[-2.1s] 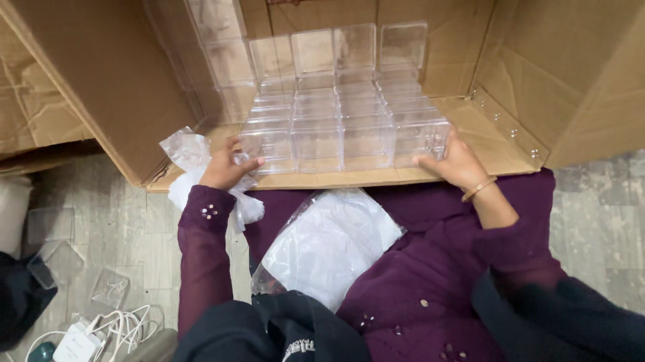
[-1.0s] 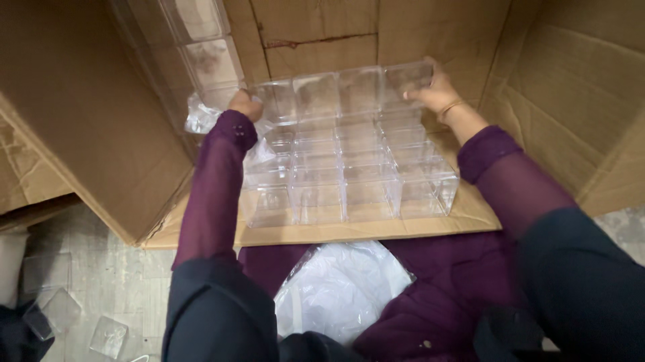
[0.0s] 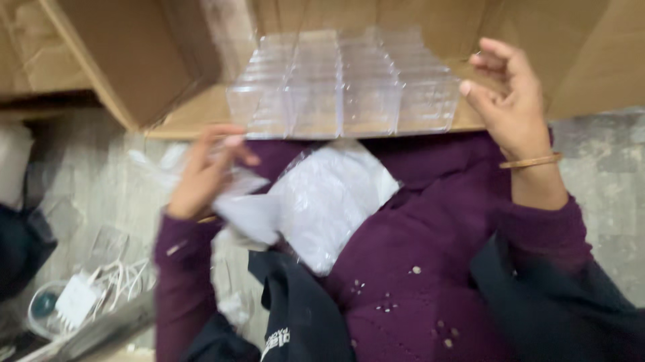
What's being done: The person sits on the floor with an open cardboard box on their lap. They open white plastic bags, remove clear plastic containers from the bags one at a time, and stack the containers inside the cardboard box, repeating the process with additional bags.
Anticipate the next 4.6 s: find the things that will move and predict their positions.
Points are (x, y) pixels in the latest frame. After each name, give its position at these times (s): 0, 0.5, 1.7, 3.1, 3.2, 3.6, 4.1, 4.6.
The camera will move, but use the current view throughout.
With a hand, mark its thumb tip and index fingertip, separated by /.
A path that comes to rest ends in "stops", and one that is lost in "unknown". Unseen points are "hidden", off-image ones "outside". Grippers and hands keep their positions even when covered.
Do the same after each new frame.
bunch of thin white plastic bags: (222, 191) (311, 172) (331, 163) (313, 152) (294, 153) (253, 183) (274, 178) (293, 177)
clear plastic container: (425, 99) (425, 99) (425, 99) (420, 187) (396, 216) (620, 141) hidden hidden
thin translucent plastic bag: hidden hidden (352, 141) (412, 182) (392, 204) (618, 138) hidden hidden
left hand: (237, 143)/(240, 135) (289, 106)/(312, 106) (320, 96)/(327, 108) (413, 103)/(414, 92) (410, 111)/(400, 99) (236, 106)/(236, 96) (236, 118)/(254, 111) (274, 135)/(275, 127)
right hand: (456, 95)/(475, 52) (328, 169)/(328, 137) (421, 103)/(414, 121) (470, 151)/(426, 136) (429, 178)/(402, 162) (637, 146)/(636, 147) unknown

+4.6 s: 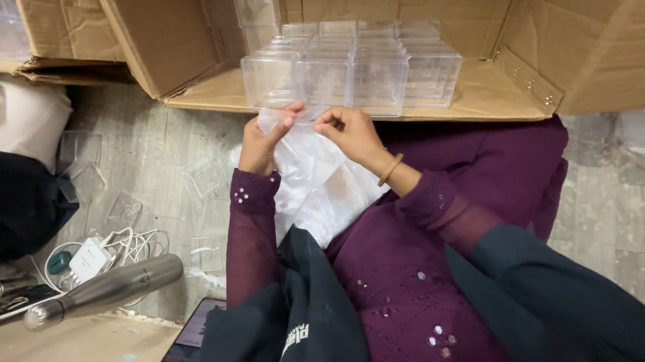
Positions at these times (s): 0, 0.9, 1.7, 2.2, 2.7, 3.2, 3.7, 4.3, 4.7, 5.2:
bunch of thin white plastic bags: (302, 161) (324, 101) (284, 130) (269, 153) (284, 158) (289, 155) (301, 138) (282, 129) (268, 139) (276, 147)
clear plastic container: (380, 81) (380, 81) (333, 145) (631, 132) hidden hidden hidden hidden hidden hidden
clear plastic container: (326, 82) (326, 82) (326, 82) (326, 82) (326, 82) (326, 82) (326, 82) (326, 82) (333, 139) (599, 86)
thin translucent plastic bag: hidden (377, 100) (331, 134) (632, 129) hidden hidden hidden hidden hidden hidden
thin translucent plastic bag: hidden hidden hidden hidden hidden hidden (320, 116) (338, 124) (333, 137) (598, 85)
left hand: (288, 117)/(290, 111) (348, 73)/(352, 53) (305, 71)/(302, 75) (236, 100)/(229, 86) (262, 117)/(261, 105) (269, 110)/(268, 109) (294, 99)/(290, 104) (305, 100)/(313, 91) (308, 87)/(306, 86) (237, 92)/(244, 89)
right hand: (316, 127)/(318, 124) (418, 65)/(405, 46) (344, 108)/(331, 110) outside/(631, 121) (607, 81)/(602, 73) (300, 109)/(298, 106) (365, 74)/(363, 82) (373, 91)/(367, 84) (350, 96)/(332, 107) (622, 88)/(606, 73)

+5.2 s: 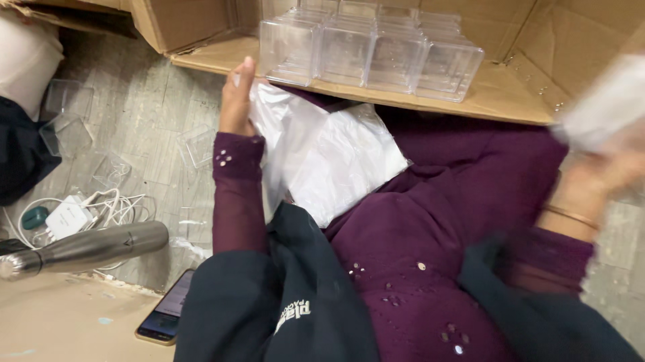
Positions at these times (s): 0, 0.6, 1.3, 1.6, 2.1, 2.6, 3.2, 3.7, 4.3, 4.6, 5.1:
bunch of thin white plastic bags: (280, 126) (294, 134) (305, 122) (303, 125) (300, 134) (233, 96) (247, 112) (271, 94) (255, 132) (253, 141) (309, 113)
clear plastic container: (289, 50) (289, 50) (289, 50) (289, 50) (289, 50) (289, 50) (313, 111) (373, 144) (571, 160) hidden hidden
thin translucent plastic bag: hidden hidden hidden hidden (305, 123) (293, 77) (311, 109) (368, 145) (563, 162) hidden hidden
left hand: (248, 62)/(254, 61) (290, 88)/(295, 80) (316, 87)/(306, 87) (301, 90)/(296, 88) (273, 85)/(277, 95) (273, 55)/(267, 48) (287, 89)/(288, 80) (337, 70)/(332, 70) (264, 82)/(264, 79) (258, 92)/(258, 83) (317, 69)/(323, 77)
right hand: (627, 111)/(614, 94) (609, 94)/(613, 88) (345, 98)/(343, 93) (345, 80)/(337, 73) (332, 89)/(331, 102) (343, 44)/(330, 26) (352, 78)/(350, 76) (397, 102)/(367, 91) (572, 173)/(555, 174) (610, 130)/(594, 127) (387, 100)/(387, 78)

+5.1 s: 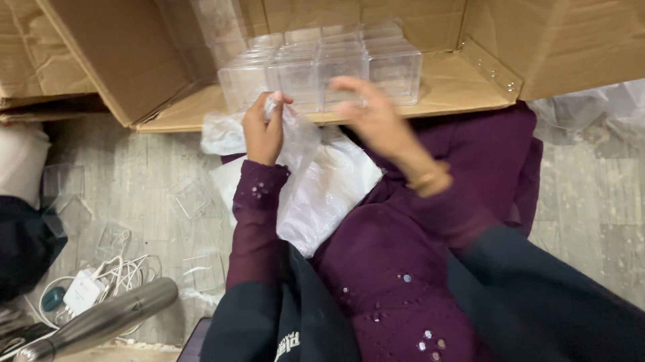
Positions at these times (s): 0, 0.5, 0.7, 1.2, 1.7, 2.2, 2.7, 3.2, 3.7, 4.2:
bunch of thin white plastic bags: (282, 141) (297, 142) (303, 136) (318, 98) (326, 114) (286, 124) (315, 128) (333, 128) (339, 124) (299, 103)
clear plastic container: (393, 77) (393, 77) (393, 77) (393, 77) (393, 77) (356, 158) (609, 140) hidden hidden hidden
thin translucent plastic bag: hidden hidden hidden (384, 106) (383, 116) (357, 147) (600, 137) hidden hidden hidden
thin translucent plastic bag: hidden hidden hidden hidden hidden hidden hidden hidden (355, 124) (353, 97)
left hand: (278, 98)/(287, 104) (300, 107)/(303, 110) (307, 102)/(305, 107) (362, 75)/(356, 67) (355, 85)/(361, 80) (348, 85)/(342, 82) (326, 88)/(322, 80) (345, 92)/(353, 89) (349, 94)/(355, 101) (322, 76)/(320, 61)
right hand: (350, 112)/(346, 91) (328, 107)/(322, 101) (338, 101)/(330, 97) (433, 56)/(426, 52) (425, 83)/(420, 76) (391, 106)/(363, 113) (633, 153)/(633, 149) (460, 104)/(465, 87) (380, 102)/(375, 101) (386, 55)/(375, 49)

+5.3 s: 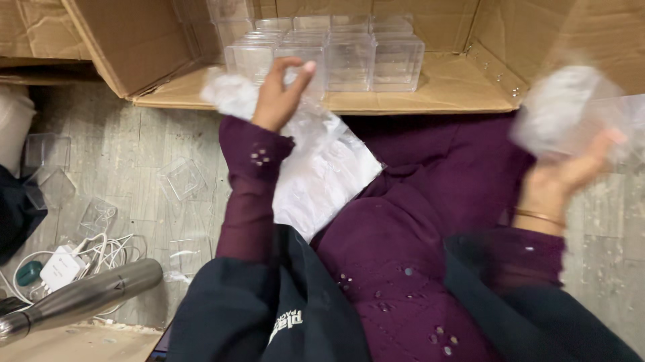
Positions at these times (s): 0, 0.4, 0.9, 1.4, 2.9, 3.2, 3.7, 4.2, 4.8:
bunch of thin white plastic bags: (272, 109) (286, 134) (299, 137) (300, 143) (285, 149) (290, 147) (294, 140) (300, 145) (275, 151)
clear plastic container: (300, 67) (300, 67) (300, 67) (300, 67) (504, 110) outside hidden hidden hidden
thin translucent plastic bag: hidden hidden hidden (314, 122) (498, 111) outside hidden hidden hidden
left hand: (316, 72)/(306, 64) (306, 100)/(311, 95) (314, 95)/(319, 94) (280, 89)/(287, 100) (305, 96)/(306, 83) (289, 99)/(297, 95) (290, 83)/(307, 81) (299, 86)/(290, 88) (242, 93)/(239, 101)
right hand: (608, 138)/(596, 126) (599, 121)/(624, 106) (337, 108)/(337, 104) (377, 79)/(369, 101) (547, 114)/(528, 98) outside (391, 120)/(391, 101) (329, 102)/(326, 99) (318, 68)/(312, 72)

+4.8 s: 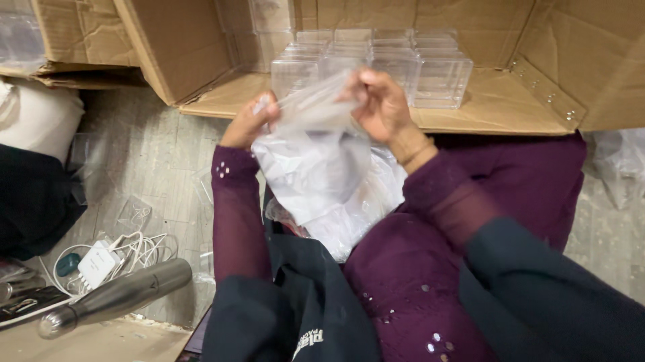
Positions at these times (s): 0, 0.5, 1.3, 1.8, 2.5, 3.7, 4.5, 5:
bunch of thin white plastic bags: (307, 161) (261, 134) (285, 131) (337, 163) (358, 156) (371, 172) (377, 165) (347, 188)
clear plastic container: (296, 80) (296, 80) (355, 188) outside hidden hidden hidden hidden
clear plastic container: (442, 82) (442, 82) (442, 82) (442, 82) (442, 82) (442, 82) (442, 82) (414, 206)
thin translucent plastic bag: (317, 116) (317, 112) (345, 174) outside hidden hidden hidden hidden
thin translucent plastic bag: hidden hidden hidden hidden hidden (401, 145) (426, 115) (405, 195)
left hand: (279, 102)/(275, 110) (282, 81)/(274, 73) (352, 93)/(347, 101) (351, 113)/(356, 105) (343, 104)/(371, 96) (362, 125)/(373, 133) (395, 87)/(401, 76) (415, 111)/(415, 112)
right hand: (356, 81)/(350, 85) (345, 77)/(332, 61) (377, 135)/(356, 141) outside (397, 127)/(400, 120) (465, 128)/(452, 149) (473, 101)/(469, 89) (439, 149)/(423, 134)

